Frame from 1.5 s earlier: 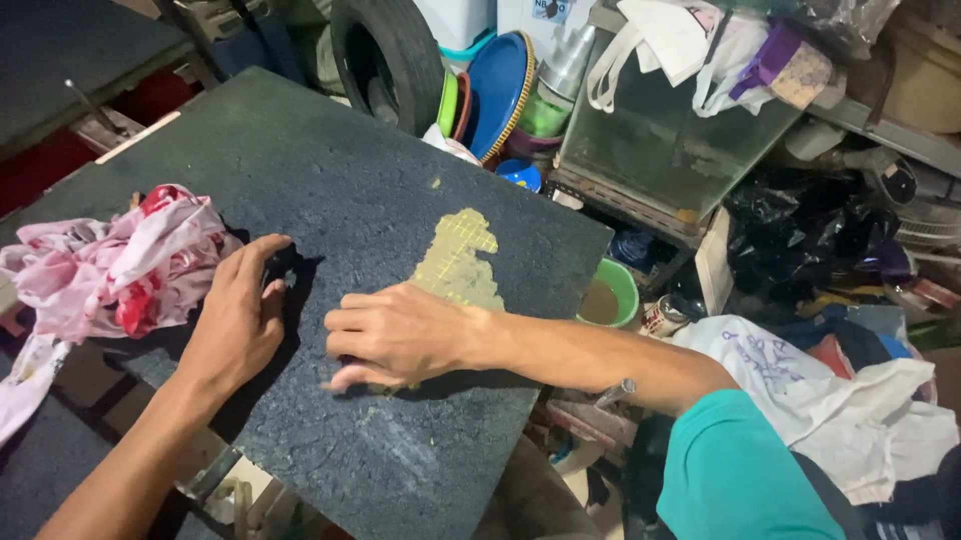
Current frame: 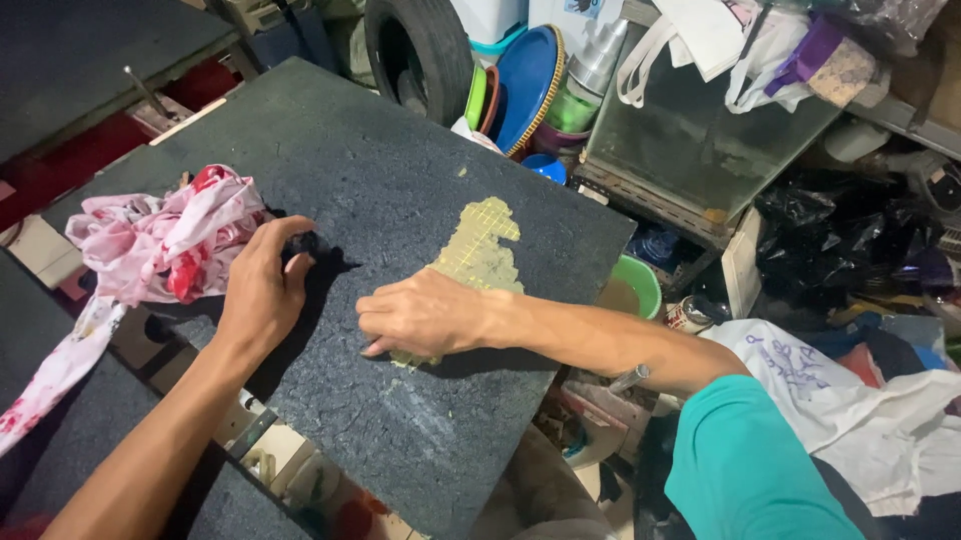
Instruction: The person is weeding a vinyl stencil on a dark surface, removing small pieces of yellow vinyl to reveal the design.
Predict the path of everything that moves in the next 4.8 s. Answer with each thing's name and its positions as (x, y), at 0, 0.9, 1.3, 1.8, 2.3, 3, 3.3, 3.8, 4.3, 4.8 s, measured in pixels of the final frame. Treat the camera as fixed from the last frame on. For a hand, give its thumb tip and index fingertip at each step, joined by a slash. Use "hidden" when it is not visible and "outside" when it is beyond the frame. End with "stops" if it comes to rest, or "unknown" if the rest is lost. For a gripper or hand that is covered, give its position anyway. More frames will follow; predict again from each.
small black wad of peeled coating: hidden hidden hidden hidden (361, 248) (370, 273) (374, 284) (396, 299) (380, 322) (374, 324)
black strip of peeled coating: (303, 245) (305, 253) (319, 256) (339, 258) (341, 248) (273, 203) stops
left hand: (304, 256)/(310, 222) (331, 253)/(317, 235) (332, 257)/(321, 239) (337, 258)/(340, 238) (327, 253)/(336, 226) (329, 248)/(301, 220) (370, 281)/(363, 273) (371, 331)/(377, 327) (372, 314)/(375, 311) (368, 319)/(346, 280)
right hand: (365, 352)/(382, 331) (368, 339)/(372, 331) (373, 349)/(381, 338) (372, 265)/(360, 249) (369, 249)/(358, 233) (316, 214)/(298, 193) (373, 298)/(358, 274) (398, 310)/(389, 289) (385, 352)/(368, 306) (370, 352)/(366, 319)

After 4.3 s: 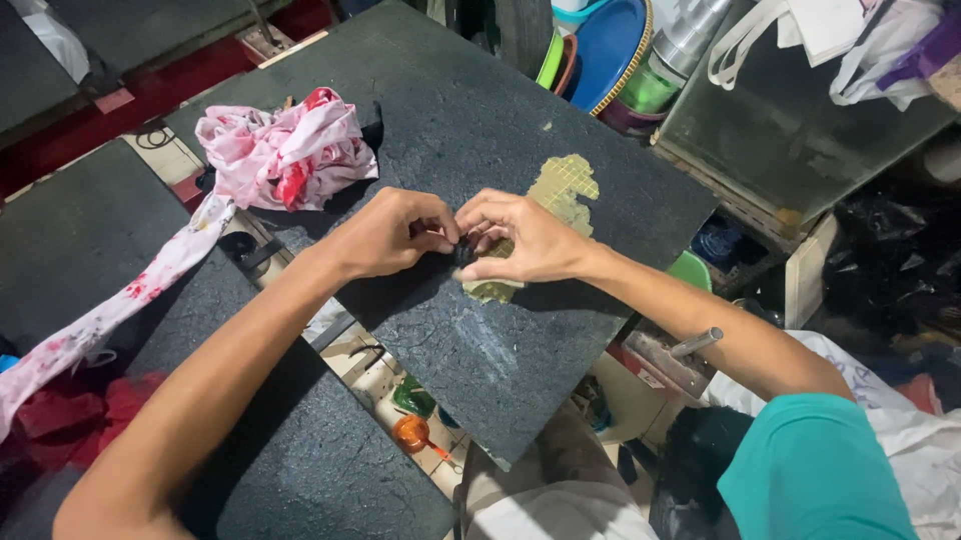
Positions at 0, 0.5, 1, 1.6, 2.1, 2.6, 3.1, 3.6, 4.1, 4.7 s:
left hand: (453, 245)/(457, 242) (447, 251)/(431, 211) (438, 213)/(426, 194) (433, 209)/(424, 195) stops
right hand: (463, 279)/(453, 235) (450, 278)/(449, 247) (449, 262)/(449, 248) (449, 261)/(449, 254) (446, 276)/(454, 252) (436, 272)/(469, 247) (442, 270)/(469, 260) (438, 271)/(467, 261) (439, 273)/(468, 267) (456, 221)/(473, 247)

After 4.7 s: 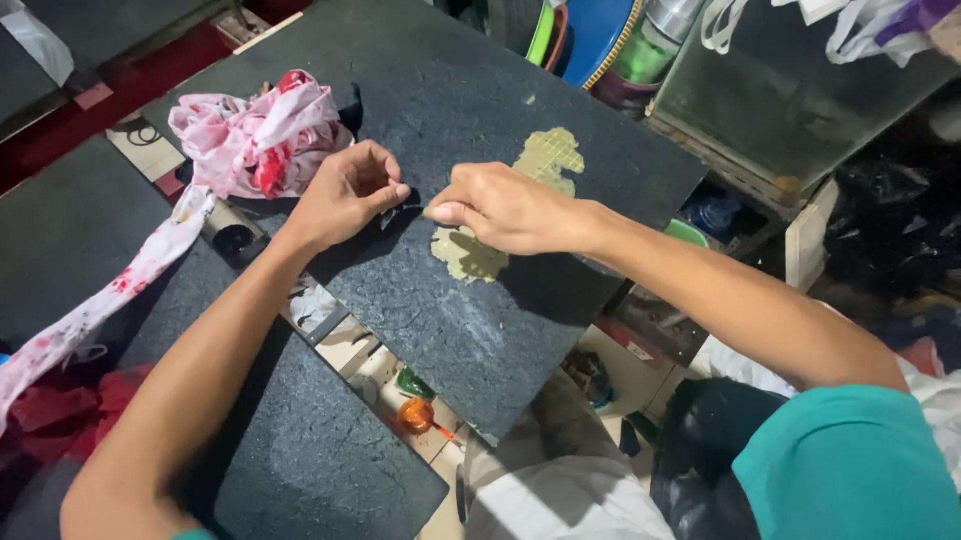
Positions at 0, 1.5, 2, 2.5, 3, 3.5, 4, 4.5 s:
small black wad of peeled coating: hidden (482, 164) (492, 144) (477, 174) (461, 195) (534, 152) (607, 108) (603, 179)
left hand: (408, 195)/(401, 179) (440, 242)/(429, 242) (419, 247)/(420, 235) (434, 186)/(436, 192) (449, 190)/(461, 183) (422, 179)/(432, 140) (417, 183)/(429, 154) (417, 186)/(422, 153)
right hand: (431, 204)/(452, 230) (465, 163)/(459, 156) (483, 159)/(491, 131) (462, 192)/(452, 163) (459, 204)/(446, 174) (518, 100)/(516, 98) (611, 82)/(586, 99) (578, 176)/(576, 170)

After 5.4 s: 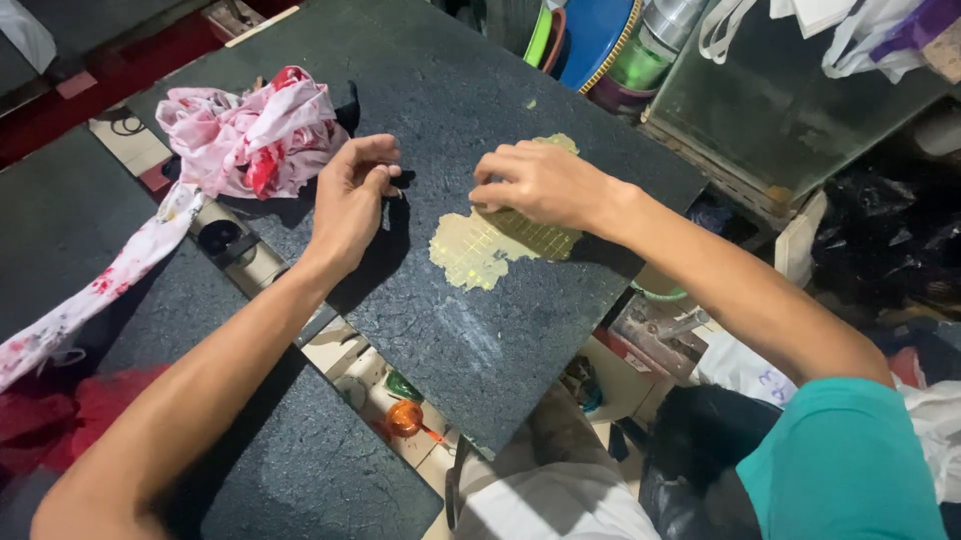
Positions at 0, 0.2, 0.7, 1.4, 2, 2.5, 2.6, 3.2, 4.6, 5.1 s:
left hand: (383, 170)/(393, 140) (384, 172)/(393, 140) (386, 173)/(395, 142) (391, 172)/(399, 141) (392, 174)/(400, 143) (397, 175)/(403, 144) (398, 175)/(403, 144) (410, 186)/(418, 155) (475, 219)/(472, 185) (491, 219)/(479, 159)
right hand: (482, 203)/(483, 198) (473, 202)/(469, 205) (462, 214)/(477, 209) (458, 209)/(464, 212) (454, 210)/(460, 199) (451, 195)/(470, 201) (453, 196)/(472, 195) (450, 201)/(469, 198) (490, 213)/(432, 140) (479, 196)/(451, 125)

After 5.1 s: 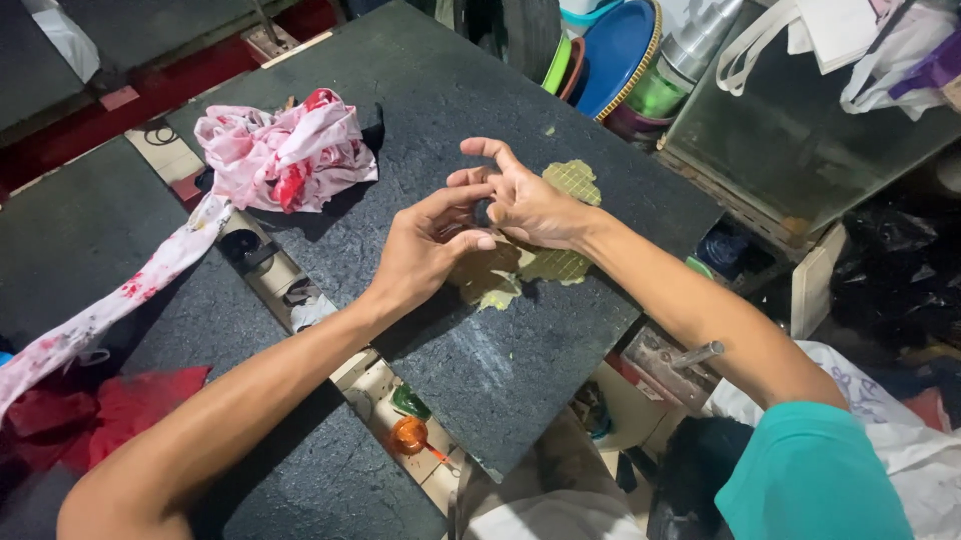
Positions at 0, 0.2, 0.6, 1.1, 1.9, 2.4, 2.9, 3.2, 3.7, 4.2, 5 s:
small black wad of peeled coating: (483, 213) (476, 213) (472, 209) (476, 203) (473, 207) (412, 178) (414, 180) (418, 177) hidden hidden hidden
left hand: (506, 240)/(498, 182) (499, 232)/(492, 189) (497, 219)/(494, 184) (485, 212)/(482, 175) (485, 215)/(485, 179) (397, 164)/(420, 153) (403, 156)/(423, 162) (403, 161)/(420, 150) (408, 163)/(418, 148) stops
right hand: (496, 217)/(471, 148) (490, 219)/(467, 144) (482, 206)/(476, 138) (481, 194)/(481, 138) (478, 209)/(478, 139) (484, 212)/(481, 213) (484, 218)/(498, 225) (481, 216)/(497, 219) (475, 236)/(475, 221) (471, 216)/(487, 218) (465, 220)/(483, 220)

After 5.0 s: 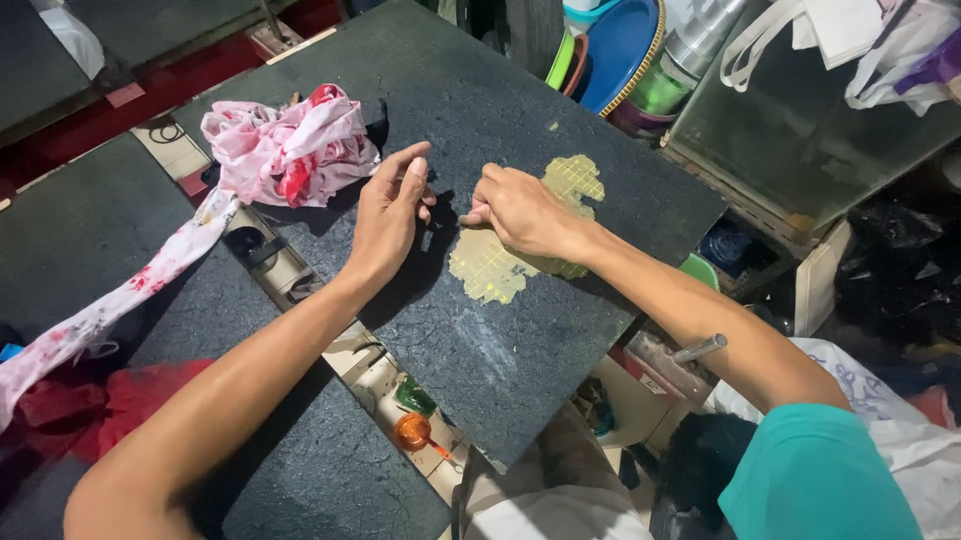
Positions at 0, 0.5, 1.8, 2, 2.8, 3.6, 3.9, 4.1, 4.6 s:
small black wad of peeled coating: hidden hidden (445, 182) (454, 190) (455, 220) (466, 222) (478, 213) (480, 218) (479, 222)
left hand: (419, 160)/(427, 145) (420, 163)/(428, 146) (452, 192)/(443, 158) (461, 202)/(455, 168) (478, 230)/(482, 205) (485, 230)/(488, 211) stops
right hand: (470, 215)/(487, 215) (474, 223)/(481, 211) (480, 211)/(489, 210) (481, 204)/(496, 208) (494, 203)/(492, 208) (517, 186)/(498, 181) (530, 163)/(505, 156) (533, 164)/(506, 158) (506, 223)/(482, 187)

